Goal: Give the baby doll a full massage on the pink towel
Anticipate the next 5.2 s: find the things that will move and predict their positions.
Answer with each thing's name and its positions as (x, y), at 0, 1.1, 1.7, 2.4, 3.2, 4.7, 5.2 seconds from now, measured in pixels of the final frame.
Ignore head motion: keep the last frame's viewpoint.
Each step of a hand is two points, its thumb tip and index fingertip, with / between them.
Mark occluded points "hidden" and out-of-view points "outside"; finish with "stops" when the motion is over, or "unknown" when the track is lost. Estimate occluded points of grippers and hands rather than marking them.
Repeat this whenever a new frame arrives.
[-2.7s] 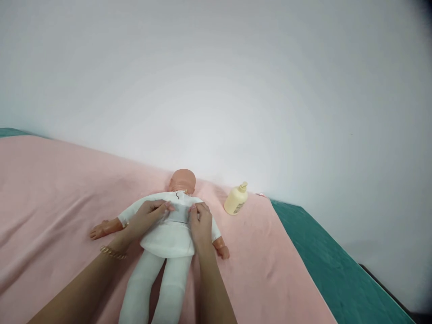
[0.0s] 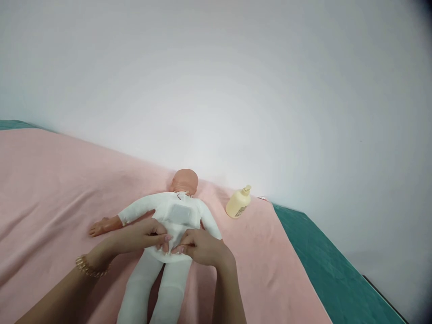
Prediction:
left hand: (172, 238)/(166, 253) (173, 222)/(169, 234) (173, 218)/(168, 231) (177, 212)/(181, 209) (177, 213)/(181, 205) (174, 238)/(170, 249) (175, 228)/(171, 240)
right hand: (181, 248)/(171, 258) (185, 233)/(175, 239) (187, 224)/(178, 231) (184, 206)/(180, 210) (181, 209)/(180, 201) (177, 236)/(174, 251) (178, 233)/(175, 247)

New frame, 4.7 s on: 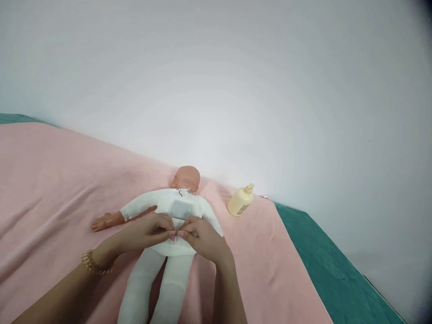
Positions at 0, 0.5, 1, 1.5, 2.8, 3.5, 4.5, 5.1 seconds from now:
left hand: (176, 234)/(171, 245) (177, 224)/(173, 237) (176, 219)/(171, 229) (177, 217)/(175, 226) (179, 211)/(183, 204) (179, 209)/(181, 199) unknown
right hand: (179, 232)/(176, 247) (180, 230)/(177, 244) (183, 226)/(175, 236) (185, 216)/(181, 228) (189, 203)/(183, 205) (191, 203)/(186, 198) (180, 238)/(170, 245) (187, 227)/(178, 229)

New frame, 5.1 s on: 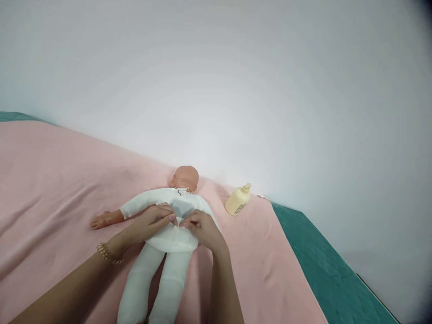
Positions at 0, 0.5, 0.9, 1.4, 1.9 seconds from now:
left hand: (177, 215)/(175, 230) (175, 210)/(172, 225) (176, 209)/(173, 223) (175, 204)/(181, 204) (176, 205)/(181, 199)
right hand: (186, 225)/(177, 227) (186, 222)/(178, 225) (186, 220)/(178, 225) (183, 204)/(178, 204) (185, 202)/(181, 201)

